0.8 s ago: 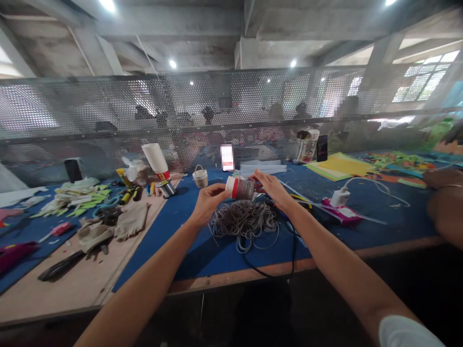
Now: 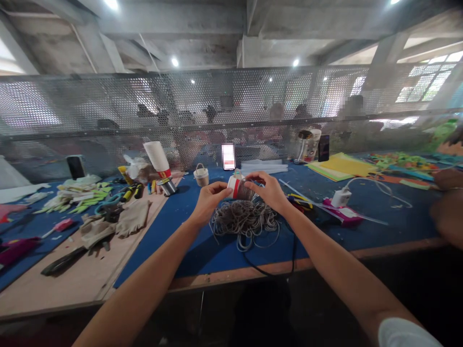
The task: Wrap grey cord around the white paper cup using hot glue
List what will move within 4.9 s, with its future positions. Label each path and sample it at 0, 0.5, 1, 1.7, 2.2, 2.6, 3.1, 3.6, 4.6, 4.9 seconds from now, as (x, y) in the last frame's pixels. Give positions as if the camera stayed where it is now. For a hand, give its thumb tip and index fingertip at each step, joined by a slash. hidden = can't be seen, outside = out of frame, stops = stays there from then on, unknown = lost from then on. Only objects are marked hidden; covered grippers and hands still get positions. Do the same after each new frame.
white paper cup with red band: (240, 189) (244, 192) (244, 194) (239, 189) (235, 181) (236, 184) (236, 184) (236, 184) (231, 181) (231, 181)
blue hot glue gun: hidden hidden hidden hidden (285, 202) (283, 203) (285, 191) (274, 172) (255, 187) (255, 187)
right hand: (246, 184)/(247, 179) (250, 179)/(251, 182) (250, 181)/(250, 184) (252, 178)/(248, 180) (291, 193)/(293, 197) (279, 200)/(292, 209) (285, 195)/(292, 203) (271, 179)/(266, 182) (252, 195)/(254, 193) (252, 195)/(254, 193)

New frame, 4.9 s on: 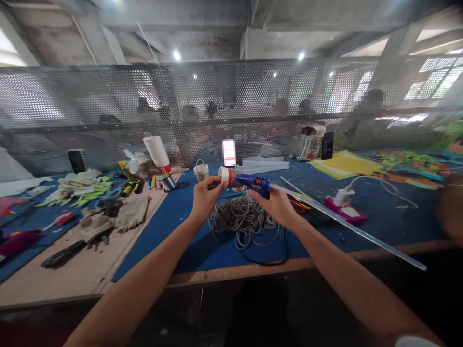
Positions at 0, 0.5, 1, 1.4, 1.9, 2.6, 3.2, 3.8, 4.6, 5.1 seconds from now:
blue hot glue gun: (255, 184) (255, 183) (255, 183) (255, 182) (254, 184) (253, 187) (260, 178) (270, 182) (281, 194) (282, 199)
right hand: (252, 192)/(253, 190) (252, 191)/(253, 190) (252, 191)/(253, 190) (252, 192)/(254, 192) (251, 194)/(253, 192) (250, 195)/(253, 194) (254, 185)/(261, 201) (265, 182)/(264, 191) (278, 189)/(277, 198) (281, 192)/(287, 208)

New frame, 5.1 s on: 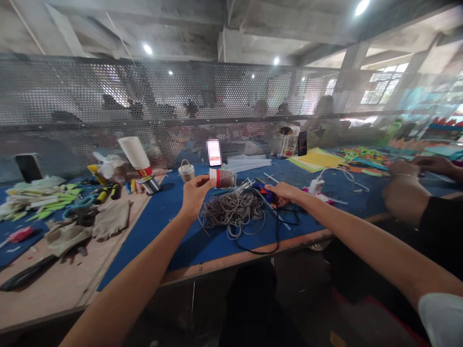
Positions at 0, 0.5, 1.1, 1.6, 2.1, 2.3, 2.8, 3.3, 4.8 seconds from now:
white paper cup with red band: (222, 178) (225, 179) (227, 182) (230, 183) (232, 184) (232, 184) (233, 184) (233, 184) (226, 181)
left hand: (216, 180)/(215, 179) (220, 182)/(219, 181) (223, 184)/(223, 184) (225, 186)/(224, 185) (227, 188)/(226, 187) (227, 188)/(226, 187) (227, 188)/(226, 187) (227, 189)/(226, 188) (219, 181)/(219, 185)
right hand: (265, 187)/(271, 199) (239, 182)/(238, 174) (235, 176)/(234, 177) (237, 171)/(235, 172) (237, 171)/(236, 172) (237, 171)/(236, 173) (237, 172)/(237, 173) (237, 174)/(237, 175) (234, 185)/(234, 173)

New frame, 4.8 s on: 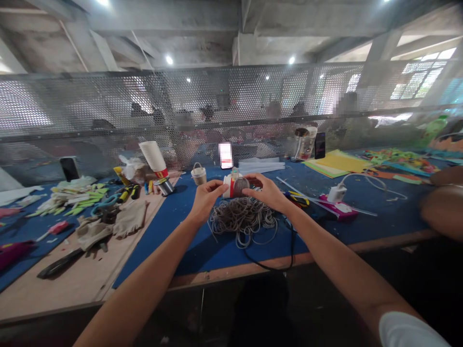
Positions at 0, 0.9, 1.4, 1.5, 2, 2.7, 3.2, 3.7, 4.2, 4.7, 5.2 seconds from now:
white paper cup with red band: (236, 186) (232, 183) (233, 183) (233, 183) (233, 184) (233, 184) (229, 183) stops
blue hot glue gun: hidden (282, 200) (282, 200) (282, 200) (279, 194) (268, 171) (257, 180) (254, 186) stops
right hand: (244, 190)/(244, 178) (270, 185)/(266, 185) (296, 195)/(300, 201) (288, 195)/(293, 202) (280, 195)/(288, 207) (270, 180)/(267, 183) (251, 187)/(255, 193) (251, 195)/(253, 196) (251, 195)/(252, 193) stops

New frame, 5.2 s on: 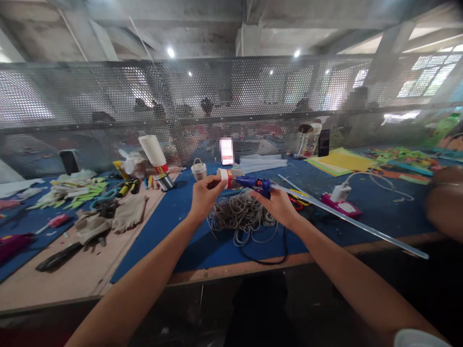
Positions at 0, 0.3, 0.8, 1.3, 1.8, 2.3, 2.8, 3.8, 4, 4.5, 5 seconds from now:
blue hot glue gun: (255, 184) (255, 184) (257, 183) (258, 182) (259, 181) (256, 184) (253, 186) (259, 180) (260, 180) (282, 182) (280, 194)
right hand: (253, 192)/(254, 189) (253, 192)/(255, 188) (254, 191)/(256, 190) (254, 190)/(257, 190) (255, 189)/(257, 189) (253, 192)/(255, 191) (251, 194)/(255, 194) (254, 188)/(258, 197) (255, 186)/(264, 200) (275, 185)/(275, 191) (274, 191)/(280, 203)

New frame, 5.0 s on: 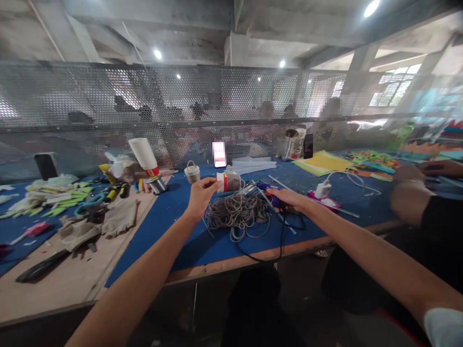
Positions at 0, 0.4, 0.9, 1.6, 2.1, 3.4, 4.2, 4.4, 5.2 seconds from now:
left hand: (224, 182)/(222, 184) (224, 181)/(222, 184) (224, 182)/(224, 184) (228, 185)/(227, 186) (229, 187)/(230, 188) (230, 189)/(229, 189) (228, 184)/(227, 185) stops
right hand: (265, 190)/(272, 201) (266, 195)/(281, 204) (243, 182)/(243, 178) (241, 172)/(242, 173) (241, 170)/(242, 172) (240, 175)/(240, 177) (244, 171)/(240, 176) (239, 181)/(239, 175) (242, 178)/(241, 178)

